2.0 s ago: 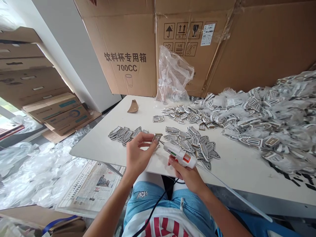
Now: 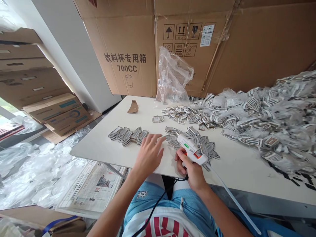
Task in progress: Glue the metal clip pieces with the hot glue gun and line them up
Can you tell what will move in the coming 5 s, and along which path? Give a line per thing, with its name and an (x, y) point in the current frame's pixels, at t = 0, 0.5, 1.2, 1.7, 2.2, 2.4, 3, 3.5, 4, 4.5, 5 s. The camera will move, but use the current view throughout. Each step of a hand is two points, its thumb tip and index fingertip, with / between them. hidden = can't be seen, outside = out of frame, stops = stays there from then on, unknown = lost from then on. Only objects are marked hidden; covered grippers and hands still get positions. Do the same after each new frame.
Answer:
white hot glue gun: (192, 150) (191, 150) (190, 150) (190, 150) (187, 152) (185, 153) (187, 154) (185, 152) (190, 151) (190, 148) (191, 145)
grey pointed metal clip piece: hidden hidden hidden (171, 155) (164, 141) (162, 139) (164, 140) (162, 138) (161, 135) (157, 134) (163, 141)
left hand: (160, 148)/(166, 141) (166, 153)/(172, 148) (171, 155)/(171, 154) (171, 157)/(169, 157) (165, 143)/(163, 140) (163, 141)/(160, 139) (165, 142)/(161, 140) (161, 143)/(162, 140) (159, 139)/(157, 135) (167, 138)/(160, 136) (169, 140)/(160, 137)
right hand: (179, 151)/(179, 158) (178, 151)/(179, 158) (177, 152)/(178, 160) (177, 152)/(177, 159) (175, 154)/(173, 163) (174, 155)/(172, 164) (175, 154)/(174, 163) (174, 154)/(173, 162) (177, 154)/(174, 162) (182, 146)/(178, 155) (183, 145)/(178, 155)

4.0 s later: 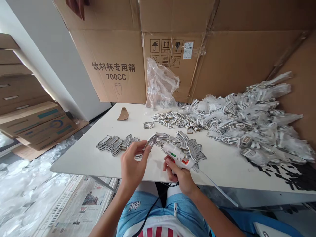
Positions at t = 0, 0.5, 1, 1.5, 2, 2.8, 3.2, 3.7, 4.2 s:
white hot glue gun: (179, 156) (179, 153) (180, 150) (179, 151) (176, 151) (175, 154) (172, 157) stops
grey pointed metal clip piece: (151, 143) (147, 142) (153, 148) (155, 149) (154, 147) (153, 149) stops
left hand: (149, 147)/(147, 143) (156, 145)/(150, 143) (159, 147)/(150, 145) (159, 147)/(150, 141) (158, 146)/(149, 141) (155, 146)/(149, 143) (153, 147)/(148, 145) stops
right hand: (167, 160)/(165, 168) (171, 152)/(169, 161) (172, 151)/(169, 161) (171, 153)/(168, 162) (168, 154)/(166, 162) (166, 156)/(164, 165) (163, 159)/(163, 170) (162, 160)/(162, 172) (163, 160)/(162, 173)

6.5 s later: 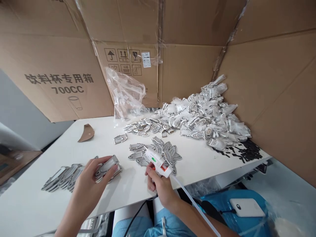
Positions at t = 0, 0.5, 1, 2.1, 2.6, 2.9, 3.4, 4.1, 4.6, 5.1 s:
white hot glue gun: (158, 163) (159, 165) (160, 164) (161, 164) (161, 160) (161, 161) (160, 160) (159, 164) (153, 169) (151, 172)
grey pointed metal clip piece: hidden hidden hidden hidden (143, 167) (142, 172) (137, 178) (121, 163) (120, 159) (126, 162)
left hand: (117, 164)/(111, 159) (116, 169)/(115, 167) (115, 170)/(120, 164) (133, 165)/(142, 162) (143, 168)/(144, 165) (139, 174)/(141, 174) (139, 177)/(137, 175) (126, 160)/(121, 163) (120, 161)/(114, 164) (128, 165)/(120, 161)
right hand: (148, 166)/(149, 172) (147, 168)/(148, 172) (147, 168)/(149, 173) (149, 166)/(149, 171) (150, 163)/(151, 167) (150, 164)/(151, 166) (149, 165)/(150, 169) (149, 166)/(148, 175) (142, 175)/(143, 184) (141, 176)/(142, 187)

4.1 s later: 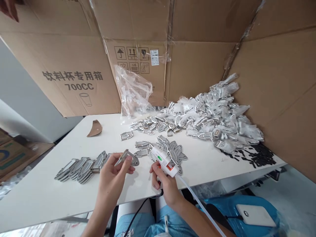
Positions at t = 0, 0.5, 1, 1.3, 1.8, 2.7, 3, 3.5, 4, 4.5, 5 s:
white hot glue gun: (164, 162) (159, 167) (157, 170) (156, 171) stops
grey pointed metal clip piece: (128, 159) (125, 155) (130, 159) (130, 161) (128, 155) (114, 155) (121, 160) (123, 163) (123, 164) (123, 164) (119, 161)
left hand: (133, 156)/(128, 159) (127, 157)/(121, 159) (135, 160)/(127, 157) (135, 162)/(125, 158) (129, 163)/(129, 161) (119, 156)/(113, 157) (127, 160)/(119, 158) (128, 162)/(123, 159) (128, 162)/(126, 155) (128, 162)/(126, 156) (127, 162)/(123, 157)
right hand: (155, 164)/(154, 173) (148, 171)/(148, 181) (147, 172)/(147, 183) (146, 172)/(148, 182) (145, 173)/(146, 178) (145, 174)/(144, 181) (143, 175)/(144, 182) (144, 174)/(144, 183) (143, 175)/(144, 185) (143, 175)/(145, 185) (142, 174)/(143, 181)

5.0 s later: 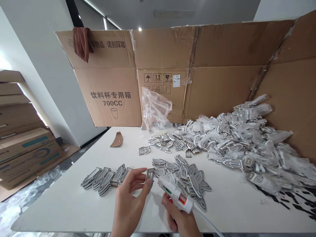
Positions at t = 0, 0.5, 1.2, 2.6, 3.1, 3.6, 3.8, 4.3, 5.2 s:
white hot glue gun: (176, 194) (185, 190) (197, 190) (193, 188) (190, 188) (185, 193) (183, 194) (180, 194) (178, 194)
grey pointed metal clip piece: (149, 178) (147, 181) (149, 202) stops
grey pointed metal clip piece: hidden hidden hidden (172, 203) (159, 192) (150, 174) (154, 174) (156, 177) (153, 177)
left hand: (151, 178)/(146, 172) (147, 179)/(148, 172) (167, 204)/(179, 196) (172, 200)/(173, 192) (161, 188)/(156, 184) (152, 178)/(149, 173) (155, 180)/(150, 174) (157, 184)/(154, 173) (149, 183)/(155, 175)
right hand: (164, 196)/(162, 204) (172, 191)/(170, 203) (184, 187)/(180, 197) (174, 191)/(179, 202) (177, 190)/(173, 198) (172, 196)/(169, 205) (170, 198)/(167, 210) (169, 199)/(166, 211) (166, 199)/(167, 203)

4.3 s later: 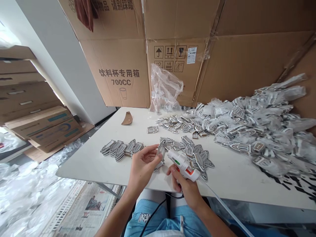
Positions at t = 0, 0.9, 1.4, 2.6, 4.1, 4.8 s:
white hot glue gun: (183, 165) (181, 164) (185, 165) (183, 167) (180, 166) (190, 161)
grey pointed metal clip piece: (162, 149) (159, 149) (153, 146) (158, 156) (156, 150) (159, 157)
left hand: (163, 154)/(160, 146) (156, 153)/(161, 148) (156, 151)/(156, 148) (161, 152)/(152, 146) (158, 152)/(153, 148) (158, 154)/(166, 152)
right hand: (173, 167)/(170, 176) (170, 166)/(170, 170) (174, 168)/(171, 173) (171, 169)/(169, 179) (170, 169)/(169, 173) (178, 161)/(177, 165)

